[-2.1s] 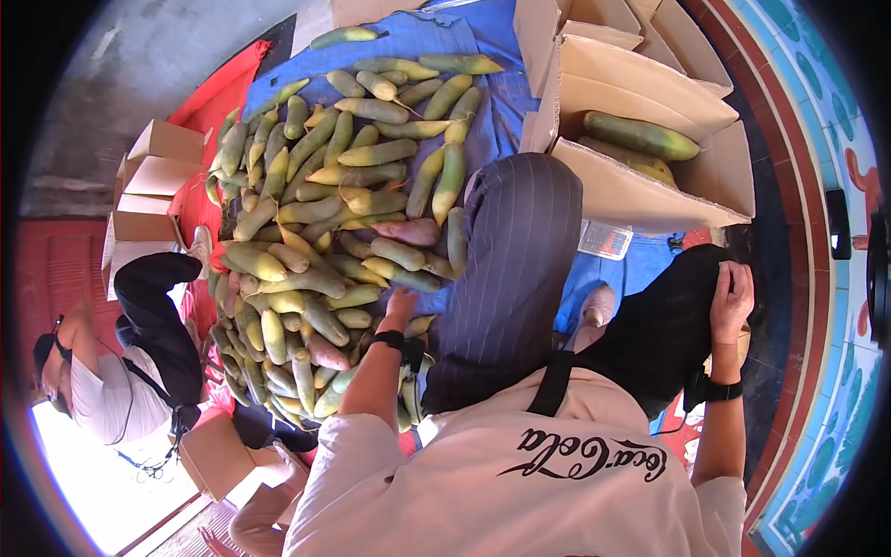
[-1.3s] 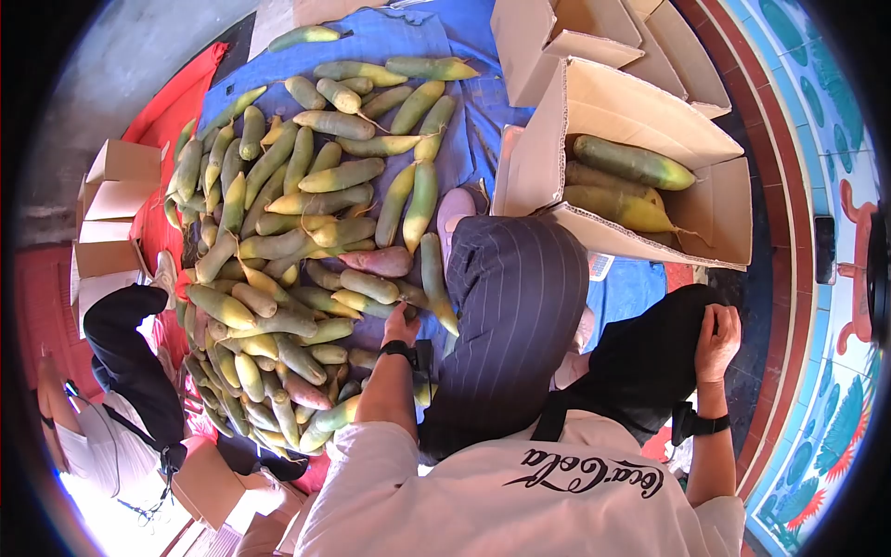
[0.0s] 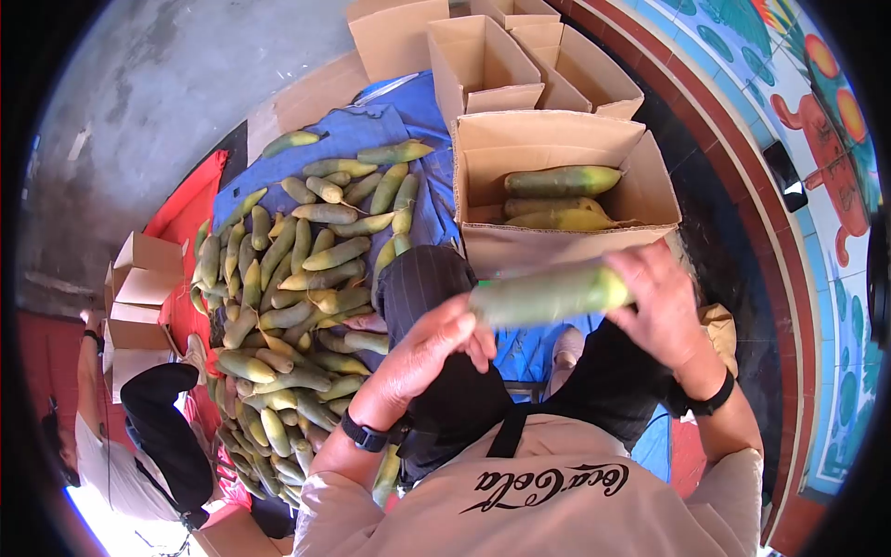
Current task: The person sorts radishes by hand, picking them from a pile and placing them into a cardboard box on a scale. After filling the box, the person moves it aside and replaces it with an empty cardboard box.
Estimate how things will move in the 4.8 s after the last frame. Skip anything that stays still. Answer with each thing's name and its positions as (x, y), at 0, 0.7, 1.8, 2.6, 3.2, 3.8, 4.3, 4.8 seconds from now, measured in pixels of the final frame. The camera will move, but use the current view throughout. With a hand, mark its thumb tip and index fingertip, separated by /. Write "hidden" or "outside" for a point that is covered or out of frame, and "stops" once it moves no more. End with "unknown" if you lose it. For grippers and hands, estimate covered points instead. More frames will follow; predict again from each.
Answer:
long green radish: (550, 295) (557, 197) stops
short green radish: (366, 341) (366, 341) (366, 341) (366, 341) (366, 341) (368, 339) (357, 334) (508, 192)
left hand: (469, 316)/(498, 306) (442, 295)/(473, 274) (381, 310)/(429, 296) (313, 382)/(314, 383) (279, 363)/(263, 383) (384, 339)/(381, 344) (356, 330)/(367, 334) (502, 210)/(484, 205)
right hand: (611, 306)/(615, 257) (643, 201)/(643, 186) (675, 270)/(677, 268) (674, 268)/(674, 265) (666, 264)/(667, 263) (664, 266)/(663, 265) (659, 264)/(658, 264) (656, 267)/(658, 265)

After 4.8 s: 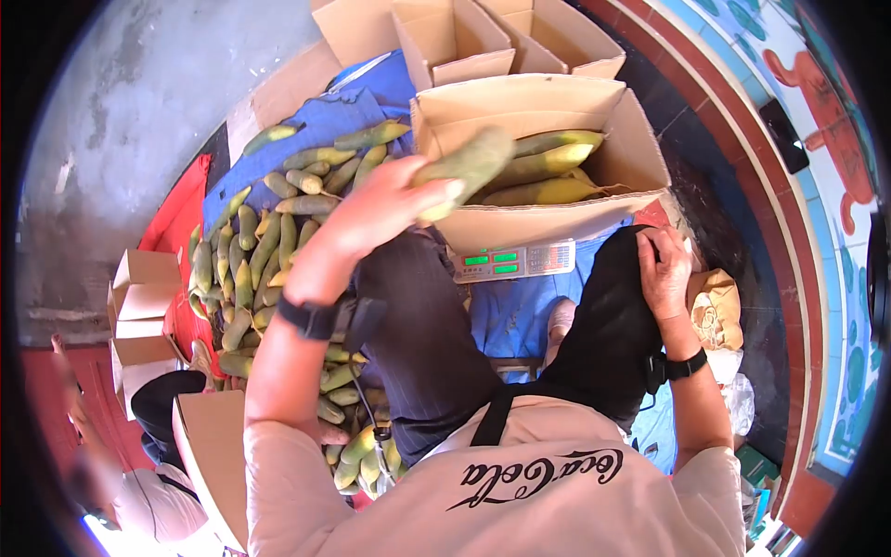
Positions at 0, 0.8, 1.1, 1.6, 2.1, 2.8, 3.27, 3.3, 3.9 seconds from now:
short green radish: (466, 170) hidden hidden hidden hidden (650, 429) stops
open cardboard box: (536, 160) (536, 160) (536, 160) (537, 161) (530, 157) (696, 302) (694, 417) stops
open cardboard box: hidden hidden hidden hidden hidden (732, 519) (732, 519) (732, 519) (683, 516)
left hand: (456, 191)/(442, 186) (416, 177)/(389, 158) (395, 174)/(381, 172) (418, 167)/(411, 173) (426, 159)/(414, 170) (653, 244)/(631, 232) (717, 352)/(701, 347) (724, 345)/(708, 339) (500, 209)/(479, 198)
right hand: (644, 238)/(645, 236) (687, 179)/(685, 175) (679, 193)/(678, 188) (676, 159)/(677, 160) (645, 157)/(638, 153) (728, 364)/(724, 371) (729, 457)/(725, 461) (734, 461)/(730, 464) (681, 521)/(680, 523)

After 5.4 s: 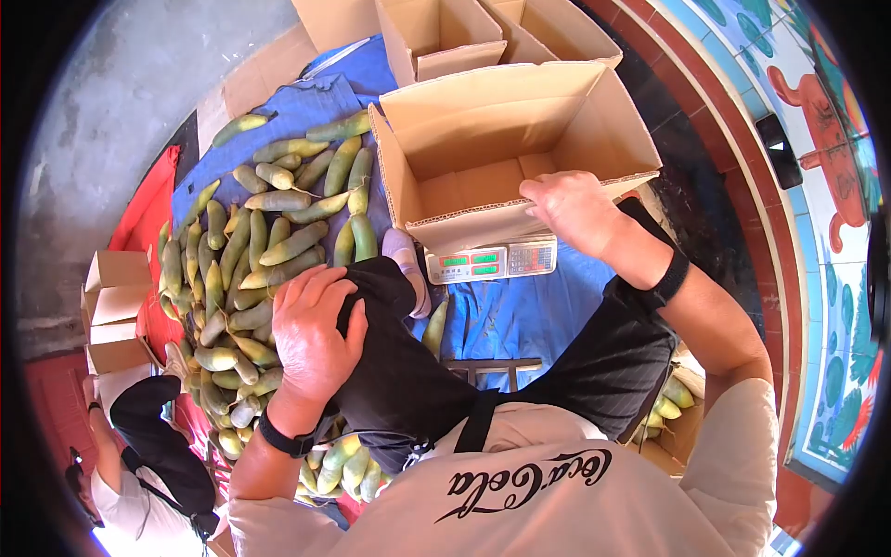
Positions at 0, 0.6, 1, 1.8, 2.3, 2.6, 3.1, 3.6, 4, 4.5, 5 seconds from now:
slender curved green radish: hidden hidden hidden (390, 317) (390, 317) (393, 320) (357, 359) (302, 399) stops
green radish with pale tip: (434, 329) (434, 329) (434, 329) (434, 329) (434, 329) (434, 329) (434, 329) (434, 329) (437, 349) (407, 343) (241, 342)
left hand: (352, 306)/(348, 288) (357, 303)/(352, 286) (361, 301)/(356, 281) (248, 304)/(253, 303) (396, 341)/(400, 327) (403, 345)/(407, 333) (368, 400)/(369, 393) (366, 413)/(366, 400) (446, 355)/(439, 337) (415, 368)/(414, 363) (253, 343)/(246, 341)
right hand: (535, 212)/(541, 201) (515, 201)/(519, 190) (559, 212)/(554, 169) (673, 256)/(674, 253) (674, 254)/(675, 253) (672, 252)/(673, 251) (674, 253)/(674, 250) (674, 252)/(675, 252) (673, 254)/(672, 253) (667, 250)/(667, 249) (659, 253)/(657, 245)

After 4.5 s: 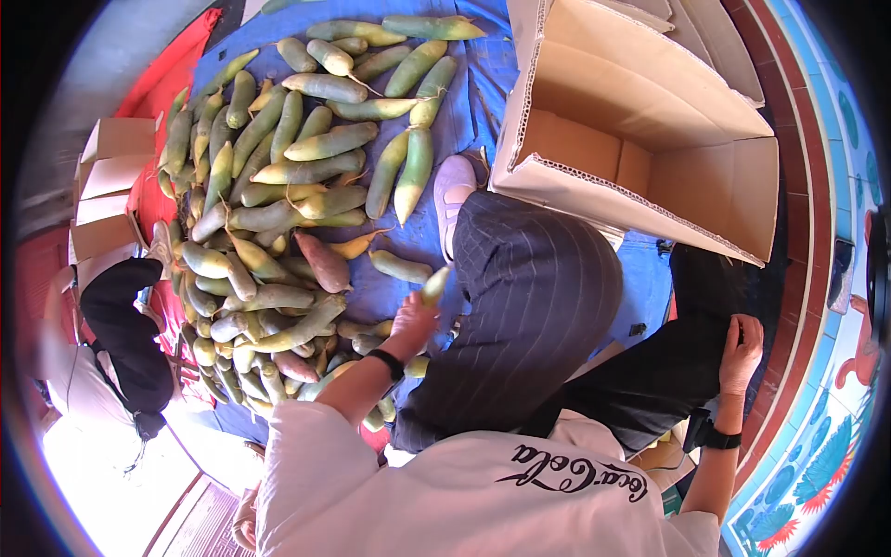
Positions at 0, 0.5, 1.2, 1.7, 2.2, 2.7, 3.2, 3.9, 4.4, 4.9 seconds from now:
green radish with pale tip: (433, 291) (251, 275) (725, 323) (687, 160) (609, 170) hidden hidden hidden (623, 169) (623, 169)
yellow-green radish: hidden hidden hidden hidden hidden hidden hidden (303, 234) (306, 224) (259, 226)
left hand: (433, 320)/(433, 314) (265, 286)/(255, 284) (687, 384)/(753, 291) (559, 270)/(585, 175) unknown
right hand: (737, 320)/(737, 319) (743, 333)/(745, 325) (730, 416)/(761, 357) (708, 164)/(703, 139) (648, 162)/(636, 155) (760, 259)/(759, 238) (748, 342)/(751, 334) (744, 336)/(746, 331) stops

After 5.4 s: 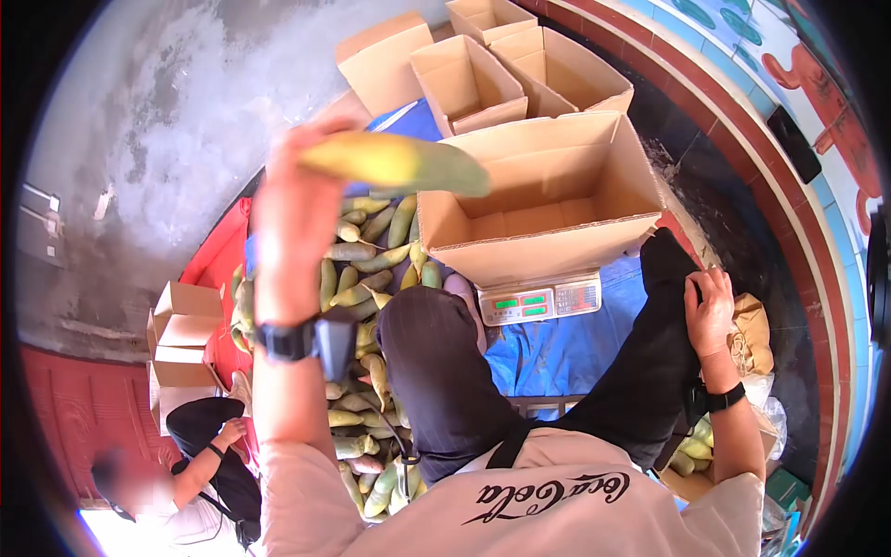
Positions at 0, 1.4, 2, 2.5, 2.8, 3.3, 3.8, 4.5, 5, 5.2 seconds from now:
yellow-green radish: (394, 163) hidden hidden hidden hidden hidden hidden (569, 230) (569, 230) hidden
pale yellow-green radish: hidden (376, 375) (365, 367) (312, 257) (495, 177) (551, 222) (540, 217) stops
large green radish: (379, 359) (379, 359) (379, 359) (379, 359) (379, 359) (379, 359) (379, 359) (401, 363) (328, 336) (271, 269)
left hand: (318, 130)/(349, 129) (369, 356)/(363, 356) (355, 376)/(362, 387) (276, 314)/(302, 315) (460, 173)/(469, 201) (512, 192)/(513, 198) (332, 251)/(339, 253) (407, 354)/(386, 353) (325, 333)/(305, 323) (243, 277)/(226, 264)

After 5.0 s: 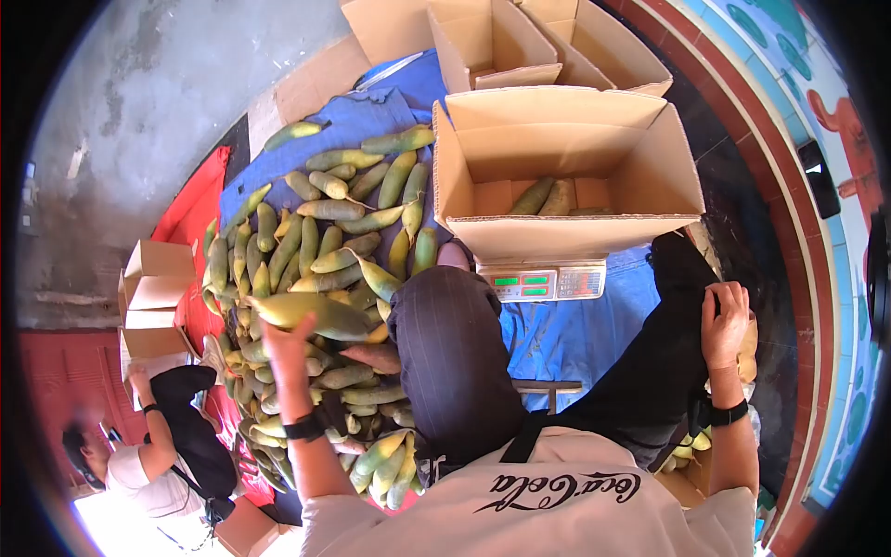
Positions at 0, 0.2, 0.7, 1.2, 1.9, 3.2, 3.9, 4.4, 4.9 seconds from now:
large green radish: (313, 315) (250, 248) (587, 132) (575, 194) (594, 189) stops
green radish with yellow tip: (401, 331) (401, 331) (401, 331) (401, 331) (401, 331) (418, 176) (570, 179) stops
left hand: (311, 313)/(286, 300) (212, 257)/(190, 237) (609, 112)/(588, 92) (530, 134)/(531, 139) (368, 339)/(368, 340) (401, 208)/(382, 184) (522, 140)/(517, 137) (350, 366)/(344, 358) (350, 389)/(344, 382)

